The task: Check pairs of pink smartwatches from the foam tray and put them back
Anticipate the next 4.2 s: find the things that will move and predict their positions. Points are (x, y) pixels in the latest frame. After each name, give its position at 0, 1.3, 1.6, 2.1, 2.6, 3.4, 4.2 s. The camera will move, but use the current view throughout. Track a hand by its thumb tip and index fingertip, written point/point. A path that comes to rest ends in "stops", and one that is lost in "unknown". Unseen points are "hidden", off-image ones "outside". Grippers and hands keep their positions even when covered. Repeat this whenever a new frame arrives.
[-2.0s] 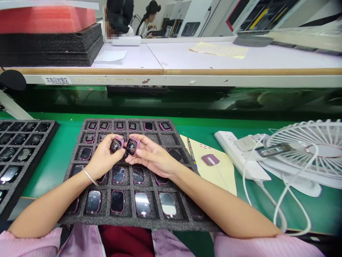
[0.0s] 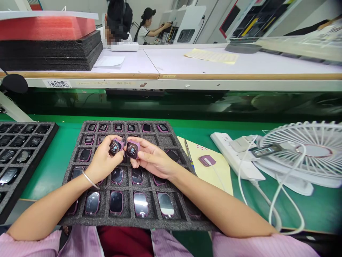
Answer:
pink smartwatch: (116, 147) (115, 148) (115, 149) (119, 146) (120, 149) (121, 149) (122, 152)
left hand: (123, 151)/(121, 140) (122, 152)/(121, 143) (123, 153)/(122, 143) (121, 142)/(120, 135) (122, 153)/(121, 141) (124, 154)/(122, 142) (123, 148)/(122, 144)
right hand: (137, 154)/(127, 140) (139, 156)/(129, 141) (138, 157)/(129, 142) (135, 144)/(131, 138) (135, 153)/(131, 139) (133, 153)/(131, 141) (133, 149)/(132, 142)

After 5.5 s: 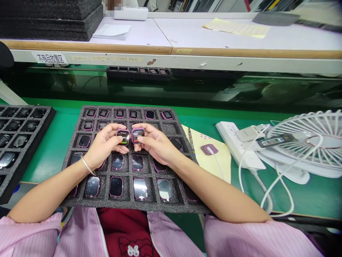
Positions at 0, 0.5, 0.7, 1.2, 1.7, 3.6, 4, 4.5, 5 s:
pink smartwatch: (123, 137) (148, 171) hidden (124, 123) (124, 130) hidden (124, 131) stops
pink smartwatch: (138, 136) (135, 130) (145, 142) (193, 214) (142, 124) (139, 128) (141, 131) (140, 131) (137, 132)
left hand: (125, 139)/(125, 129) (154, 214)/(168, 151) unknown
right hand: (135, 140)/(133, 128) (134, 141)/(131, 122) (141, 154)/(137, 132) (156, 228)/(157, 186) (144, 130)/(137, 115) (139, 117)/(133, 121) (141, 122)/(135, 121) (139, 135)/(135, 124) (137, 140)/(133, 123)

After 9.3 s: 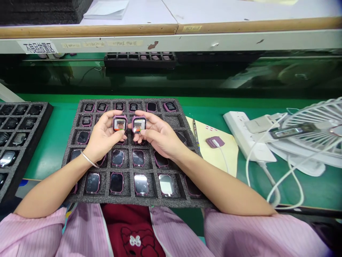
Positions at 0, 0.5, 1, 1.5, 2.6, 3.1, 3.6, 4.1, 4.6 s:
pink smartwatch: (120, 124) (120, 66) hidden hidden (114, 1) (117, 117) (118, 124) (119, 126) (119, 128)
pink smartwatch: (139, 125) (151, 69) hidden hidden (157, 1) (140, 115) (138, 125) (139, 126) (139, 128)
left hand: (127, 133)/(120, 114) (118, 76)/(121, 45) unknown
right hand: (138, 131)/(135, 113) (159, 43)/(143, 50) unknown

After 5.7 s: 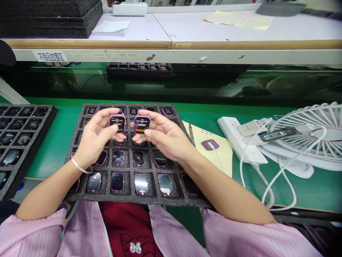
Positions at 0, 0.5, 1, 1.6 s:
pink smartwatch: (117, 123) (114, 116) (111, 110) (121, 128)

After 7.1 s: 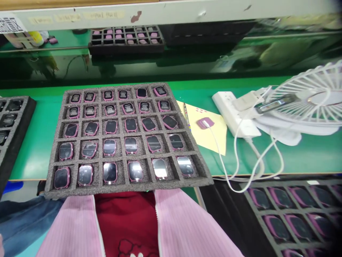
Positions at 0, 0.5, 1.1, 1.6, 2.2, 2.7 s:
pink smartwatch: (71, 130) (71, 130) (79, 133) (73, 123) (104, 109) (103, 115)
pink smartwatch: (91, 128) (91, 128) (96, 131) (102, 124) (119, 109) (119, 115)

